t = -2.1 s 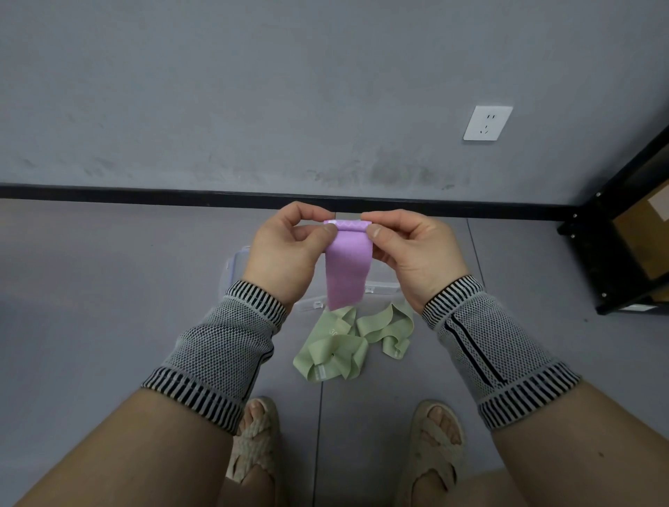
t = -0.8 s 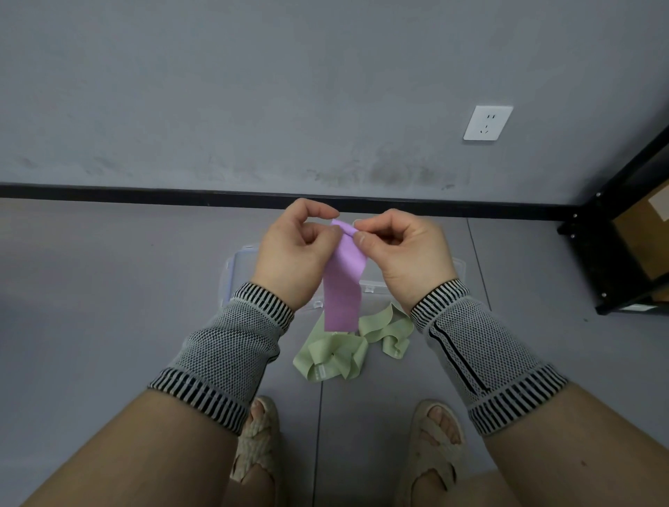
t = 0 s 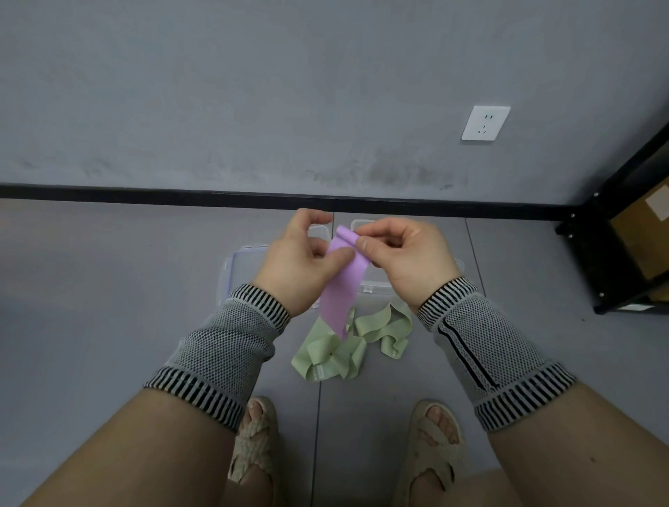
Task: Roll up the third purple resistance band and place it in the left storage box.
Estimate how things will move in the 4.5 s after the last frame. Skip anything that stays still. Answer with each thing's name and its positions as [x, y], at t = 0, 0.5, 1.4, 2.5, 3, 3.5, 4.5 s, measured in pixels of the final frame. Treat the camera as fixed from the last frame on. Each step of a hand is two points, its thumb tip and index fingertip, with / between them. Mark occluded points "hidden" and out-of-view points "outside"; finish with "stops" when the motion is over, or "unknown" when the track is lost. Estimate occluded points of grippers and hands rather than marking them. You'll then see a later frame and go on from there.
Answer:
purple resistance band: [344, 274] [341, 254] [322, 270] [321, 270] [319, 270] [312, 264] [318, 249]
left hand: [351, 245]/[337, 219] [328, 235]/[337, 215] [331, 250]/[329, 223] [341, 249]/[328, 228] [336, 253]/[326, 243] [328, 242]/[312, 234] [341, 238]/[328, 228]
right hand: [354, 240]/[354, 235] [351, 249]/[365, 245] [335, 297]/[327, 243] [334, 282]/[327, 242] [328, 279]/[325, 237] [330, 275]/[328, 241] [328, 263]/[341, 254]

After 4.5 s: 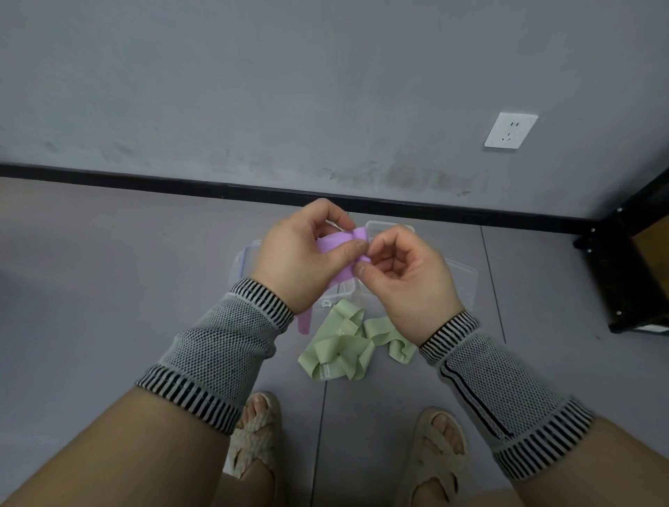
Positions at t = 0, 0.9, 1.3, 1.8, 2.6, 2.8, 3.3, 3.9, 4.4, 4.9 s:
purple resistance band: [343, 251] [339, 267] [348, 263] [352, 254] [355, 260] [357, 265] [359, 269] [358, 268] [354, 273] [366, 252]
left hand: [366, 241]/[355, 230] [352, 238]/[348, 236] [343, 232]/[348, 229] [337, 239]/[342, 223] [352, 246]/[363, 226] [354, 248]/[381, 228] [360, 249]/[382, 235] [358, 250]/[377, 233] [357, 242]/[370, 234] [349, 240]/[351, 225]
right hand: [351, 265]/[366, 257] [355, 262]/[365, 255] [367, 255]/[372, 247] [379, 249]/[387, 238] [362, 259]/[383, 249] [359, 263]/[382, 250] [356, 264]/[360, 261] [368, 261]/[364, 254] [358, 261]/[369, 246] [381, 238]/[380, 227]

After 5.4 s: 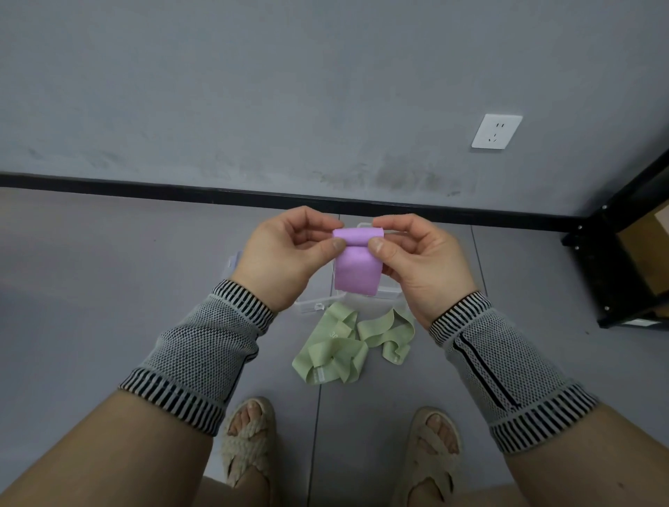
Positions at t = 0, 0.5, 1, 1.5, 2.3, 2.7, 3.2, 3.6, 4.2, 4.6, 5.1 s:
left hand: [341, 242]/[341, 229] [344, 237]/[354, 220] [338, 240]/[346, 232] [344, 239]/[349, 225] [340, 235]/[347, 226] [347, 234]/[355, 223] [347, 244]/[354, 224] [346, 242]/[352, 224] [345, 233]/[349, 227] [343, 236]/[347, 229] [342, 248]/[350, 217]
right hand: [369, 243]/[372, 225] [374, 236]/[366, 224] [371, 237]/[368, 223] [372, 230]/[377, 220] [374, 230]/[373, 224] [374, 232]/[379, 223] [373, 232]/[376, 220] [374, 237]/[376, 222] [376, 236]/[378, 222] [363, 249]/[362, 223] [371, 236]/[369, 234]

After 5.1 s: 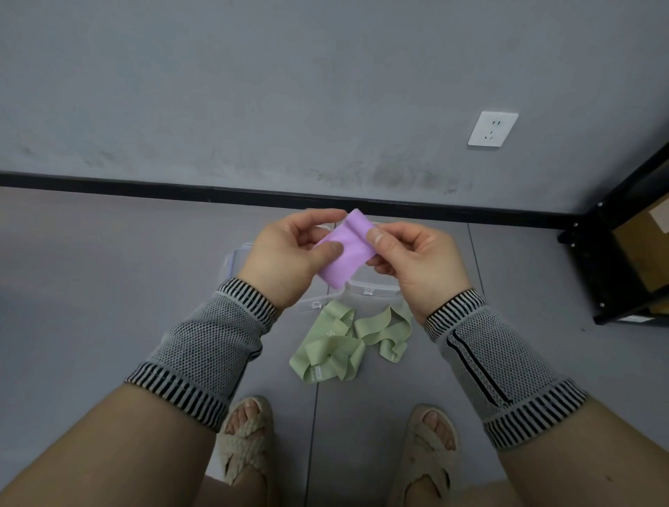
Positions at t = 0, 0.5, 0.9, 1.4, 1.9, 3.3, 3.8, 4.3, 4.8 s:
purple resistance band: [348, 247] [342, 251] [336, 258] [337, 243] [344, 245] [348, 251] [355, 254] [351, 248] [350, 253]
left hand: [338, 246]/[346, 215] [344, 235]/[342, 222] [339, 244]/[333, 216] [333, 233]/[323, 206] [356, 243]/[342, 229] [345, 240]/[339, 226] [351, 249]/[343, 232] [339, 246]/[338, 227] [349, 242]/[337, 230]
right hand: [368, 234]/[365, 231] [337, 256]/[355, 248] [336, 283]/[339, 232] [344, 270]/[343, 221] [345, 270]/[340, 214] [334, 279]/[346, 228] [344, 277]/[349, 234] [339, 276]/[351, 227] [342, 276]/[340, 224]

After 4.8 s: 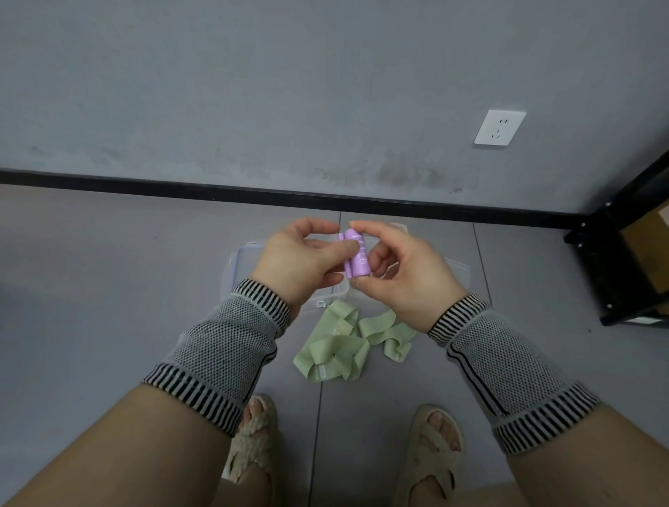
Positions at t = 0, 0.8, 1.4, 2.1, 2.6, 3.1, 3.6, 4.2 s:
purple resistance band: [356, 253] [359, 239] [360, 237] [351, 237] [319, 219] [297, 209] [308, 242] [295, 246]
left hand: [356, 241]/[344, 229] [341, 237]/[340, 231] [350, 245]/[341, 236] [347, 244]/[336, 236] [326, 230]/[323, 221] [286, 229]/[294, 211] [291, 271]/[289, 253] [294, 263]/[286, 248]
right hand: [348, 276]/[346, 224] [376, 234]/[375, 230] [377, 231]/[378, 230] [368, 233]/[371, 226] [358, 223]/[361, 216] [325, 219]/[328, 215] [322, 254]/[324, 252] [306, 256]/[306, 257]

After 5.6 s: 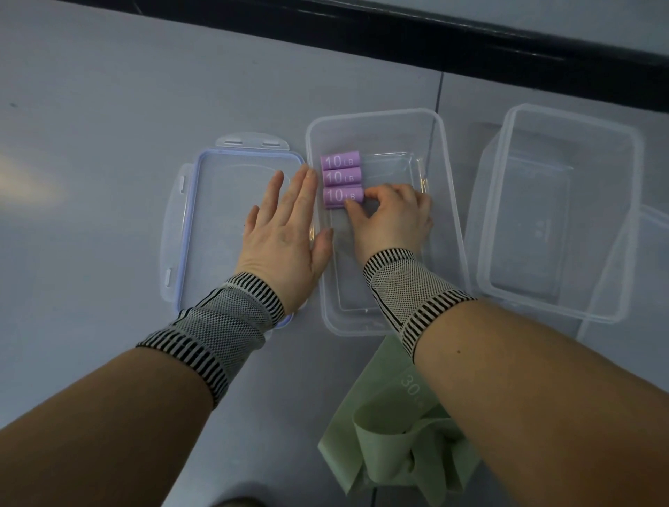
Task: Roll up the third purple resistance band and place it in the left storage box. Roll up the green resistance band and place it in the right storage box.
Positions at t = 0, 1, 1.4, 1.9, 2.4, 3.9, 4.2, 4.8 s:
green resistance band: [397, 434] [397, 434] [397, 434] [397, 434] [397, 434] [447, 433] [451, 437] [431, 420]
left hand: [329, 228]/[308, 169] [329, 227]/[309, 170] [329, 226]/[309, 169] [337, 272]/[320, 207] [317, 256]/[309, 190] [427, 458]/[411, 457] [444, 466]/[428, 424] [422, 432]/[410, 365]
right hand: [349, 194]/[362, 192] [348, 194]/[362, 190] [344, 196]/[371, 179] [405, 257]/[443, 188] [392, 243]/[430, 175] [544, 452]/[547, 442] outside/[517, 476] [451, 397]/[466, 367]

